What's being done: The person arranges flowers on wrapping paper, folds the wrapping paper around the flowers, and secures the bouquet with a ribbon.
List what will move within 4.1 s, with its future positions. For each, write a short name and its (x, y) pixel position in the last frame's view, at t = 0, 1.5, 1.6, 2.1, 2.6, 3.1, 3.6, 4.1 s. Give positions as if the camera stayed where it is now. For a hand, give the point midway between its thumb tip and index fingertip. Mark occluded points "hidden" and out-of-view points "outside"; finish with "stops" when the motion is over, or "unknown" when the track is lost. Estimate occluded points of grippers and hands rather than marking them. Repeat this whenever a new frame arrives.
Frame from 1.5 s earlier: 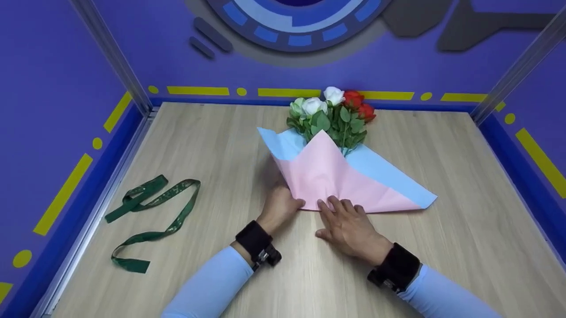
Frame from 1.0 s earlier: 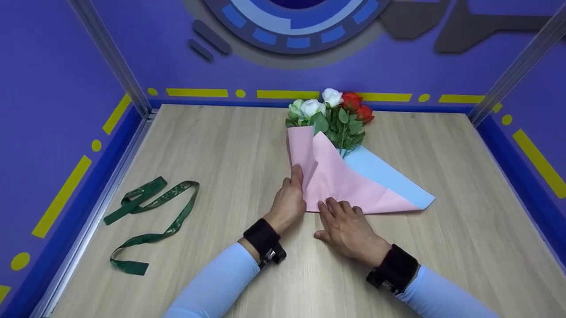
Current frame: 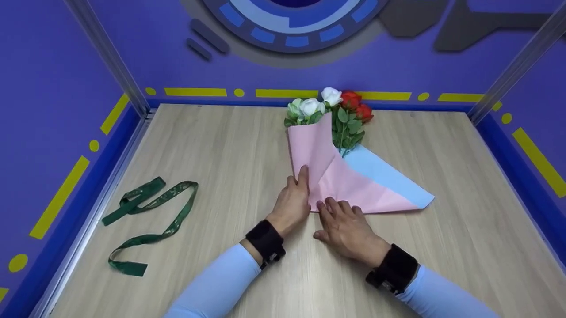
left hand: (306, 186) (327, 201) (326, 201) (328, 205) (328, 206) (311, 211) (310, 214) (309, 217)
right hand: (320, 220) (331, 221) (333, 222) (333, 222) (330, 216) unknown

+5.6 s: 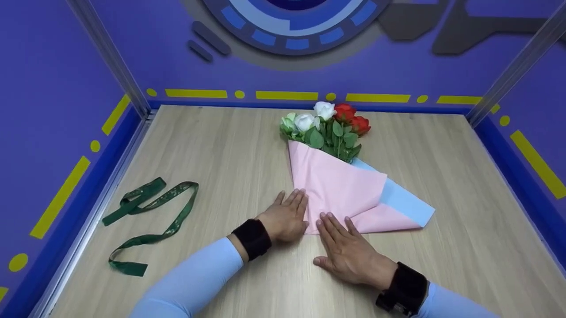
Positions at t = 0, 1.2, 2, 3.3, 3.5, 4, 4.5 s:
left hand: (310, 212) (308, 194) (305, 187) (301, 174) (298, 165) (295, 167) (302, 206)

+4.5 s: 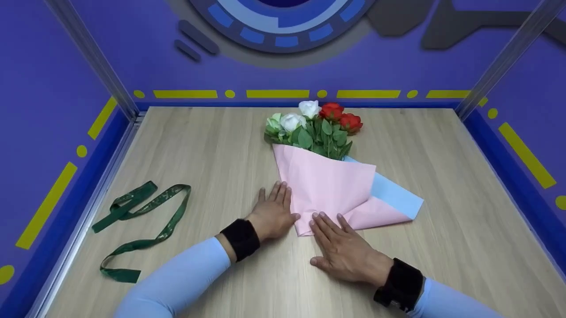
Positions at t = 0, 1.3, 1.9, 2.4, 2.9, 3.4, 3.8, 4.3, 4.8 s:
left hand: (298, 205) (315, 226) (315, 230) (315, 232) (316, 232) (315, 231) (317, 233) (323, 238) (323, 237)

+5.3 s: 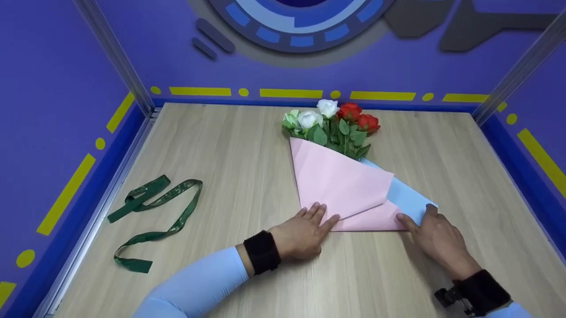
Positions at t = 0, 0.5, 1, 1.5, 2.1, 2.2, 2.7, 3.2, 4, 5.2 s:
pink and blue wrapping paper: (346, 190) (346, 190) (345, 190) (348, 189) (348, 189) (348, 189) (347, 186) (347, 188) (341, 187) (315, 178)
left hand: (331, 233) (331, 226) (333, 224) (332, 224) (331, 223) (331, 223) (332, 221) (339, 218) (340, 221) (314, 204)
right hand: (419, 215) (422, 218) (408, 220) (431, 202) (411, 215) (408, 213) (407, 198) (378, 216) (375, 206) (321, 196)

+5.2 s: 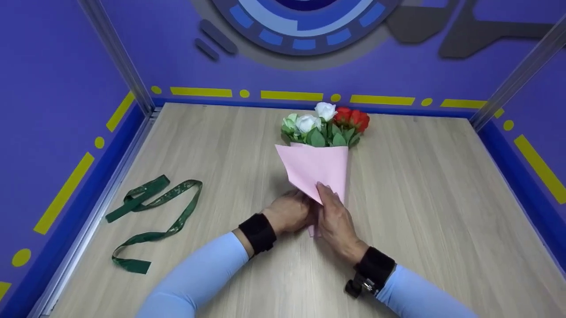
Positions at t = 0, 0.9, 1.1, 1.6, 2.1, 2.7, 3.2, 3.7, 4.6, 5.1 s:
left hand: (317, 206) (296, 191) (294, 193) (291, 191) (289, 194) (287, 196) (276, 188) (315, 219) (283, 197) (314, 222)
right hand: (324, 198) (319, 211) (328, 217) (330, 217) (323, 225) (323, 242) unknown

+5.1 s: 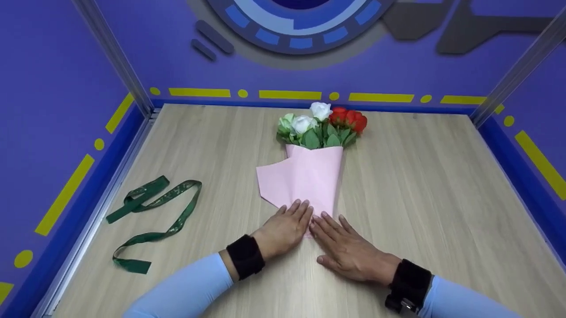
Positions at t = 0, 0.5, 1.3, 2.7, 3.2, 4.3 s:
left hand: (310, 221) (311, 221) (321, 227) stops
right hand: (319, 242) (322, 242) (329, 223) (321, 192) (322, 182) (321, 175)

